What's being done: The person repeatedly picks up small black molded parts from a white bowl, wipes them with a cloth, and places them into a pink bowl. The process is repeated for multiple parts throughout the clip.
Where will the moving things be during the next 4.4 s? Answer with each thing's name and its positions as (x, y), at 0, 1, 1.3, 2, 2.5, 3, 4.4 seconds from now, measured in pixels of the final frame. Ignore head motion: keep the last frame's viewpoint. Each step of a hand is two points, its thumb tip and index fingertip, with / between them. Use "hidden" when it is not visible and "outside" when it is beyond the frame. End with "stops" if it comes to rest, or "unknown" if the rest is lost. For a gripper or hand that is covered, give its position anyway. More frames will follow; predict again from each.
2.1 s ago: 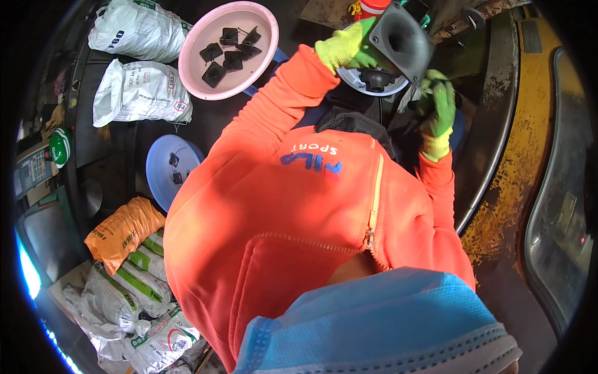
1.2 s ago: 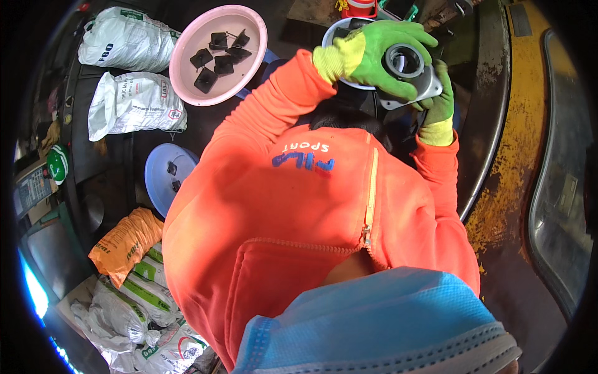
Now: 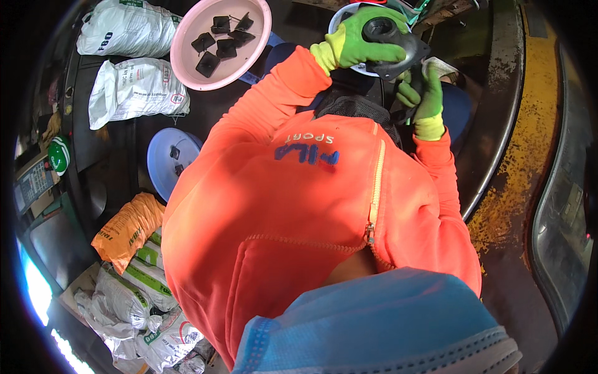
black plastic horn-shaped part: (392, 45) (415, 76) (415, 75) (412, 79) (409, 80) (415, 63) (401, 68)
green and black trimming knife: (404, 86) hidden hidden hidden (410, 117) (415, 104) hidden
left hand: (406, 76)/(419, 58) (417, 159)/(440, 168) (399, 132)/(441, 158) (421, 207)/(436, 209) (386, 271)/(389, 258) (405, 64)/(415, 15) (399, 83)/(417, 60)
right hand: (430, 65)/(406, 59) (440, 86)/(429, 77) (438, 90)/(429, 80) (431, 88)/(422, 78) (425, 85)/(416, 73) (432, 68)/(419, 54) (373, 84)/(383, 46)

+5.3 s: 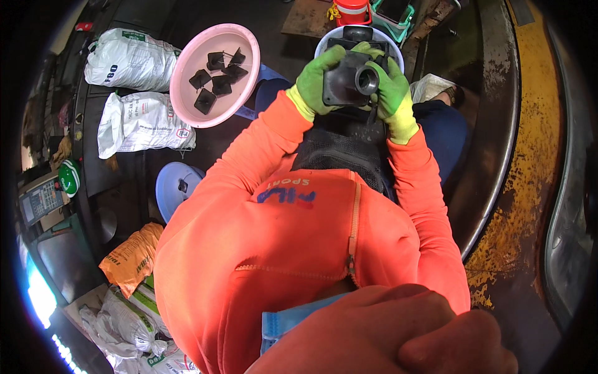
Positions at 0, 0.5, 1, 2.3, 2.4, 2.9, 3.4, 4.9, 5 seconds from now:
black plastic horn-shaped part: (350, 80) (329, 72) (328, 73) (343, 53) (351, 65) (342, 77) (330, 72) (269, 91) (262, 99)
green and black trimming knife: (373, 112) (366, 70) (362, 75) (381, 90) (377, 108) (369, 79) (362, 76) (396, 95) (396, 93)
left hand: (334, 41)/(370, 49) (322, 41)/(347, 42) (321, 44)/(351, 38) (347, 67)/(334, 17) (356, 87)/(338, 30) (332, 53)/(358, 55) (324, 50)/(347, 41) (258, 89)/(256, 72) (245, 104)/(246, 94)
right hand: (371, 67)/(369, 58) (370, 76)/(363, 62) (365, 79)/(359, 63) (384, 59)/(361, 63) (376, 66)/(362, 63) (366, 81)/(363, 59) (363, 78)/(360, 61) (406, 50)/(393, 51) (405, 50)/(393, 52)

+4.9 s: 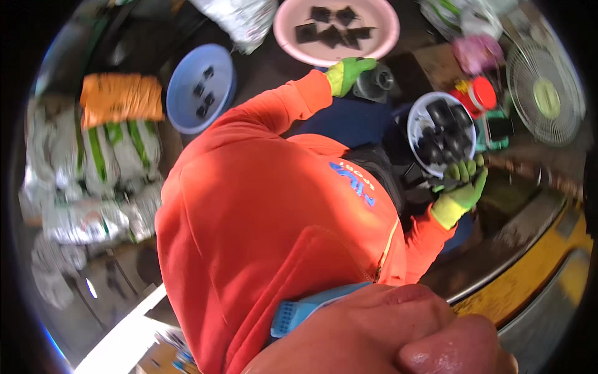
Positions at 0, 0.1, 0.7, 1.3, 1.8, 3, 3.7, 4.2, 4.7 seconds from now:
black plastic horn-shaped part: (374, 82) (359, 80) hidden hidden hidden hidden hidden hidden hidden
black plastic horn-shaped part: hidden hidden hidden (439, 116) (433, 121) (464, 163) (446, 160) (465, 166) (456, 163)
green and black trimming knife: (452, 182) (452, 180) (451, 171) (469, 185) (465, 176) hidden hidden hidden hidden
left hand: (368, 73)/(380, 61) (344, 70)/(351, 64) (253, 41)/(257, 37) (431, 124)/(443, 121) (428, 125)/(440, 114) (461, 176)/(480, 163) (439, 162)/(458, 177) (462, 182)/(479, 165) (449, 177)/(473, 174)
right hand: (487, 167)/(480, 158) (485, 165)/(478, 157) (482, 152)/(476, 139) (493, 192)/(491, 179) (483, 168)/(481, 160) (437, 153)/(460, 142) (440, 153)/(448, 139) (446, 155)/(465, 149) (435, 161)/(452, 146)

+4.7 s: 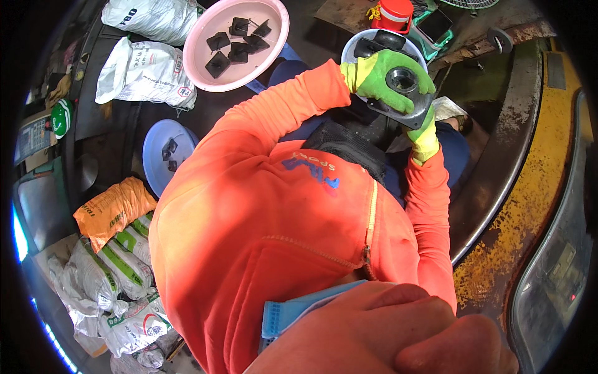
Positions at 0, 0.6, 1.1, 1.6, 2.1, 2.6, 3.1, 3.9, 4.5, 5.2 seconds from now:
black plastic horn-shaped part: (402, 93) (416, 79) (412, 96) (395, 116) (410, 96) (388, 117) (413, 90) (385, 125) (390, 83) (364, 67)
green and black trimming knife: hidden hidden hidden hidden hidden hidden hidden hidden (404, 120) (394, 80)
left hand: (403, 111)/(427, 92) (412, 96)/(433, 65) (414, 112)/(428, 90) (391, 129)/(414, 116) (413, 113)/(425, 87) (377, 137)/(406, 127) (421, 109)/(428, 79) (375, 142)/(408, 134) (385, 52)/(409, 54) (357, 49)/(382, 51)
right hand: (389, 103)/(395, 78) (397, 82)/(406, 63) (386, 101)/(396, 77) (382, 120)/(386, 94) (386, 98)/(395, 79) (376, 130)/(386, 99) (390, 92)/(406, 74) (380, 117)/(378, 94) (416, 80)/(409, 68) (395, 87)/(396, 73)

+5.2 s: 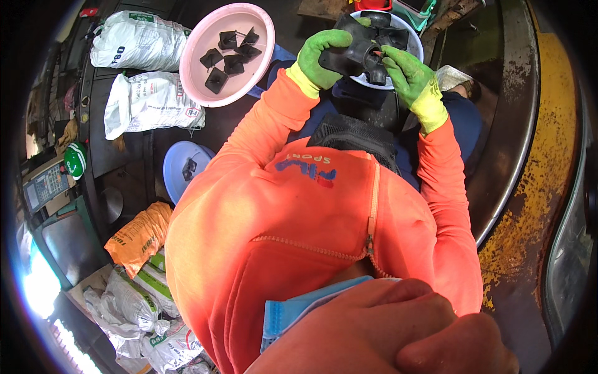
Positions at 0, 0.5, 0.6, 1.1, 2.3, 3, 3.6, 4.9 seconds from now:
black plastic horn-shaped part: (351, 51) (354, 32) (357, 31) (363, 38) (348, 68) (350, 48) (363, 37) (215, 149)
green and black trimming knife: (384, 57) (378, 60) (378, 65) (383, 78) (386, 64) (380, 62) (380, 72) (399, 83)
left hand: (338, 36)/(365, 31) (349, 44)/(359, 8) (355, 44)/(361, 4) (369, 60)/(358, 2) (341, 40)/(372, 44) (341, 33)/(367, 15) (366, 46)/(369, 1) (227, 148)/(219, 145)
right hand: (386, 64)/(384, 50) (379, 62)/(373, 54) (378, 63)/(371, 55) (385, 61)/(369, 68) (394, 63)/(388, 49) (382, 69)/(379, 55) (384, 64)/(371, 59) (396, 57)/(388, 55)

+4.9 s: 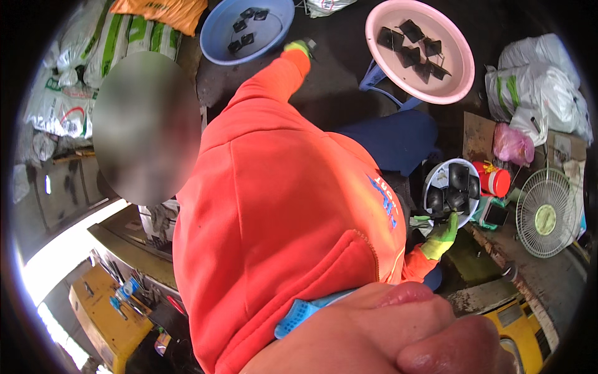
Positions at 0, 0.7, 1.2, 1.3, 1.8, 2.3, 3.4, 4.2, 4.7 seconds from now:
green and black trimming knife: (434, 223) (447, 247) (447, 214) (455, 192) (478, 226) (467, 202) (480, 297) hidden hidden
yellow sliding machine door with window: (514, 337) (514, 337) (514, 337) (514, 337) (498, 355) (507, 352) (507, 352) (511, 367) (508, 368)
black molded part with sprue: hidden hidden hidden hidden hidden hidden outside (394, 41) (402, 42)
left hand: (315, 60)/(313, 49) (436, 255)/(439, 249) (447, 211)/(441, 211) (454, 207)/(448, 208) (469, 237)/(467, 239) (464, 214)/(459, 209) (470, 302)/(467, 308) (399, 61)/(396, 58) (457, 180)/(455, 183)
right hand: (454, 218)/(452, 208) (461, 287)/(470, 291) outside outside outside outside outside (487, 357)/(483, 367) (480, 354)/(478, 363)

